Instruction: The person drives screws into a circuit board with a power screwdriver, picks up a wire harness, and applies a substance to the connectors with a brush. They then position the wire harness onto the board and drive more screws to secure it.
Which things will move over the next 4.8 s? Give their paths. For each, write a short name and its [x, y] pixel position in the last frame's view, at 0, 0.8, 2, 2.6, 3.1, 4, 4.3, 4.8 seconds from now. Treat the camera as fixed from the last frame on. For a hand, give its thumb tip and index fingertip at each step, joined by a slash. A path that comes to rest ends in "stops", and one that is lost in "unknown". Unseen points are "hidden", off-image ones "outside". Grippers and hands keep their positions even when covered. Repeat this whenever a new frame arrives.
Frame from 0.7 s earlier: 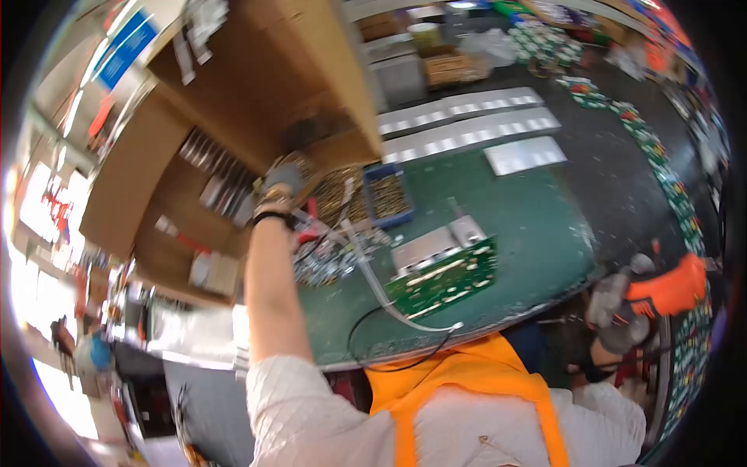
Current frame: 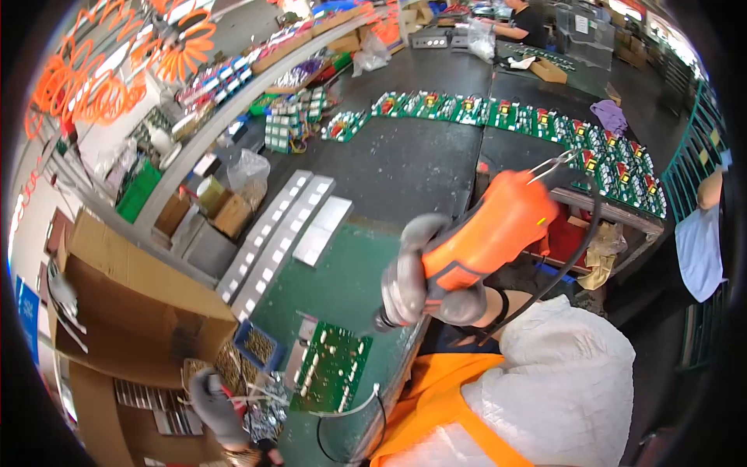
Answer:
orange and black power screwdriver: [473, 243] [349, 404] [326, 313] [318, 326] [321, 336] [299, 415] [307, 366] [269, 289]
small brass screw: hidden [376, 386] [363, 380] [358, 392] [338, 385] [334, 408] [318, 399] [305, 385]
small metal clip: hidden hidden hidden hidden hidden [341, 403] [316, 399] [305, 386]
left hand: [215, 379]/[212, 374] [336, 427]/[340, 422] [229, 423]/[227, 418] [232, 402]/[230, 402] [244, 420]/[243, 420] [306, 428]/[311, 427] [259, 408]/[260, 406] [262, 392]/[259, 388]
right hand: [445, 312]/[390, 234] [382, 420]/[332, 369] [324, 284]/[297, 269] [317, 303]/[287, 283] [335, 318]/[289, 280] [326, 435]/[285, 391] [328, 360]/[272, 317] [263, 241]/[249, 265]

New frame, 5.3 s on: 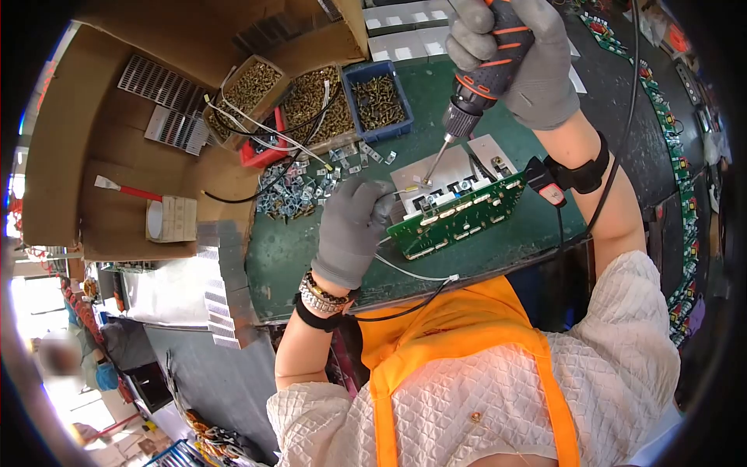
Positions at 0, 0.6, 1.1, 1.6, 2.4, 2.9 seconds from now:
orange and black power screwdriver: [496, 53] [448, 50] [425, 52] [383, 61] [376, 67] [428, 28]
right hand: outside outside outside outside/[319, 13] [318, 5]/[305, 15] outside

